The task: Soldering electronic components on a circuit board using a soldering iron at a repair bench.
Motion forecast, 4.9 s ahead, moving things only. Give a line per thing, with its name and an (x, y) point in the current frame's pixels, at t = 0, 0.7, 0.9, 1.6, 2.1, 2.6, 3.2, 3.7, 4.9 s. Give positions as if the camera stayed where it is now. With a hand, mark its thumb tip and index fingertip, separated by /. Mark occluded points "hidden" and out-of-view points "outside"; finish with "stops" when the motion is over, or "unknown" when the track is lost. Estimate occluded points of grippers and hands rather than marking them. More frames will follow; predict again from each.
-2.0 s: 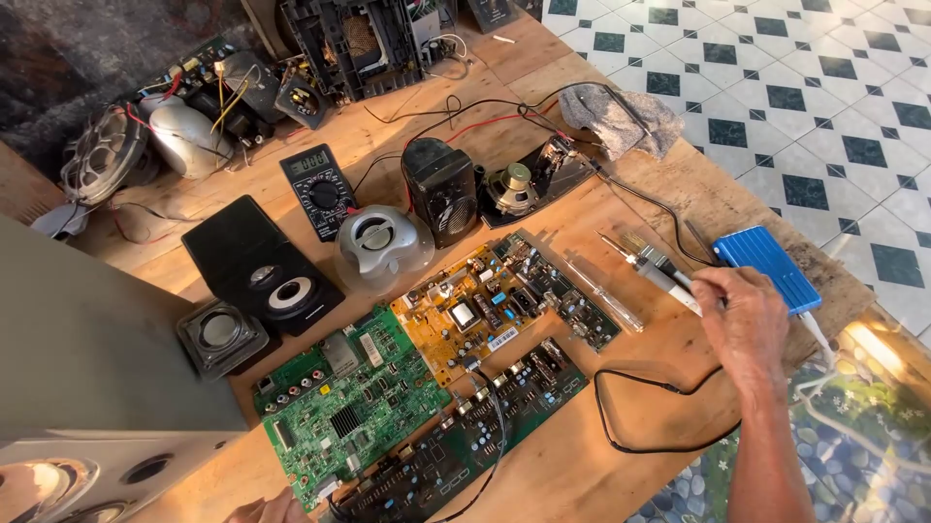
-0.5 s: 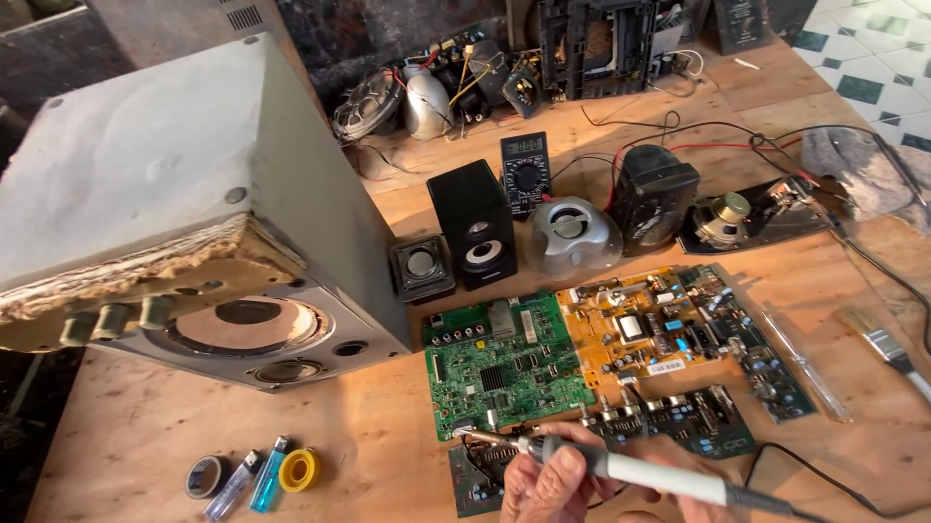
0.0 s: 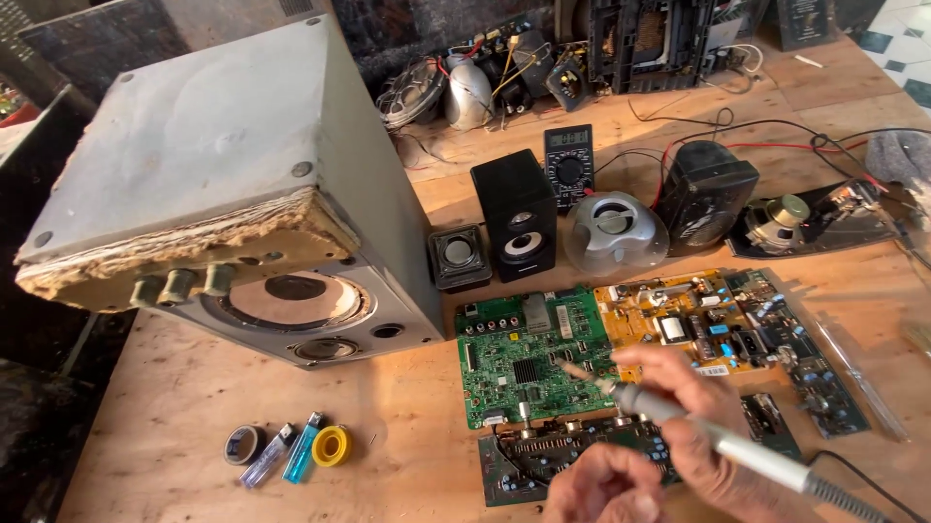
white and grey soldering iron: (720, 442) (761, 342) (769, 343) (770, 345) (770, 332) (659, 368) (595, 377) (592, 362) (586, 372)
small grey round spool: (244, 445) (244, 445) (247, 434) (285, 438) stops
clear purple lighter: (268, 456) (268, 456) (268, 456) (307, 446) (315, 448) stops
blue lighter: (303, 449) (303, 449) (303, 449) (322, 447) (328, 441) stops
left hand: (647, 486)/(642, 468) (232, 458)/(208, 434) (252, 444)/(240, 422) (290, 453)/(280, 441) (407, 441)/(388, 415) (484, 393)/(479, 385) (483, 396)/(480, 387) (483, 399)/(477, 391) (477, 397)/(477, 398)
right hand: (679, 425)/(615, 369) (702, 335)/(694, 304) (709, 331)/(701, 303) (704, 332)/(693, 303) (708, 325)/(681, 312) (586, 366)/(586, 347) (535, 377)/(539, 356) (540, 363)/(542, 350) (531, 371)/(537, 353)

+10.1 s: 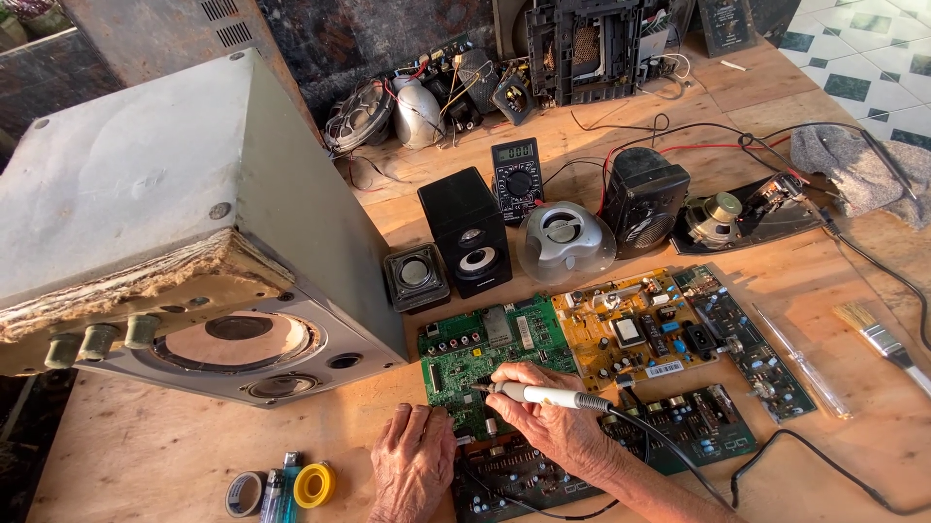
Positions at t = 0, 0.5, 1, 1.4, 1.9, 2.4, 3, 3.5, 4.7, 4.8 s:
white and grey soldering iron: (543, 394) (549, 389) (545, 393) (539, 399) (539, 402) (539, 402) (548, 390) (566, 366) stops
right hand: (490, 401)/(494, 380) (495, 394)/(500, 375) (493, 397)/(498, 379) (491, 401)/(494, 381) (488, 401)/(494, 381) (486, 402)/(493, 380) (495, 390)/(501, 373) (514, 368)/(519, 358) (520, 366)/(526, 365) (520, 367)/(527, 364)

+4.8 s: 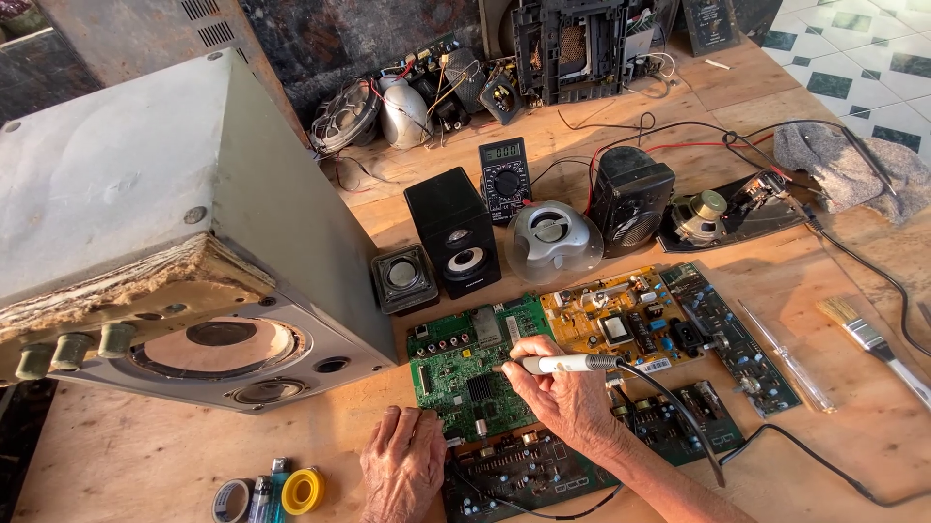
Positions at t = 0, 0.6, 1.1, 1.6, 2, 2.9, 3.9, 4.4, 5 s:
white and grey soldering iron: (559, 363) (559, 361) (559, 359) (560, 358) (562, 358) (561, 366) (587, 347) (589, 335) (721, 306)
left hand: (430, 426)/(432, 425) (431, 424)/(433, 423) (432, 422)/(434, 417) (411, 433)/(420, 441) (489, 451)/(488, 419) (528, 444)/(496, 396) (501, 424)/(485, 390) stops
right hand: (508, 369)/(515, 365) (510, 366)/(516, 363) (509, 365)/(516, 363) (511, 365)/(518, 362) (512, 366)/(519, 362) (510, 369)/(517, 361) (528, 350)/(532, 349) (531, 340)/(532, 342) (636, 313)/(631, 297)

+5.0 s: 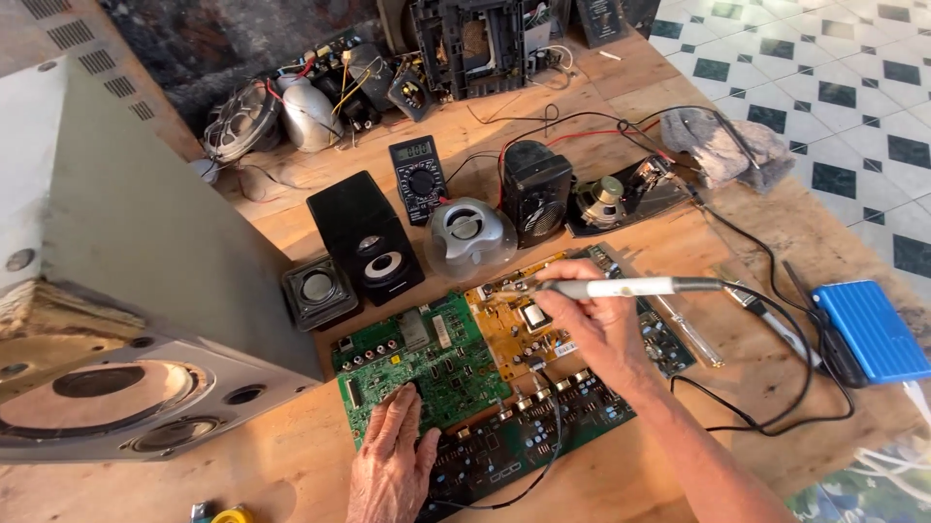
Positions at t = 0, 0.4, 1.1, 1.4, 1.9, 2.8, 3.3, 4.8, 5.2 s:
white and grey soldering iron: (614, 288) (620, 292) (585, 286) (565, 298) (543, 310) stops
left hand: (437, 431)/(417, 392) (435, 431)/(418, 394) (427, 427)/(418, 401) (424, 425)/(409, 392) (419, 426)/(413, 396) (419, 428)/(418, 410) (420, 426)/(415, 398) (417, 428)/(418, 412) (416, 435)/(429, 426)
right hand: (542, 302)/(536, 287) (562, 305)/(558, 294) (528, 295)/(528, 287) (511, 311)/(508, 297) (496, 328)/(493, 311) (496, 329)/(493, 311) stops

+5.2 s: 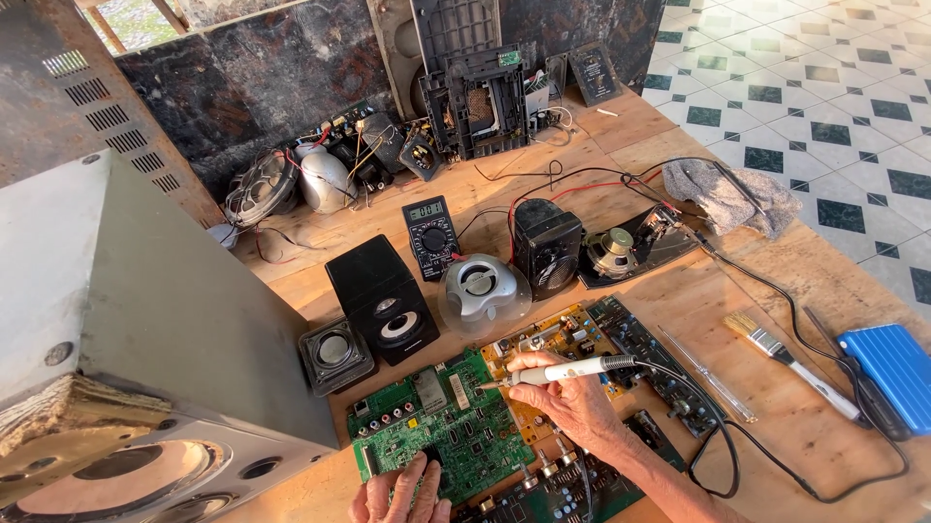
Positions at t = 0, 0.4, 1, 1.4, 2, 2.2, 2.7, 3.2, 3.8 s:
white and grey soldering iron: (564, 370) (570, 365) (570, 365) (570, 365) (570, 365) (570, 365) (567, 364) (567, 360) (623, 335)
left hand: (436, 504)/(450, 493) (438, 504)/(451, 495) (436, 501)/(445, 488) (434, 492)/(433, 468) (435, 492)/(434, 465) (436, 492)/(434, 464) (437, 495)/(434, 468) stops
right hand: (514, 394)/(511, 373) (520, 385)/(517, 371) (520, 385)/(518, 372) (521, 385)/(518, 374) (521, 386)/(519, 374) (520, 386)/(519, 374) (518, 384)/(518, 374) (518, 383)/(517, 373) (561, 347)/(558, 331)

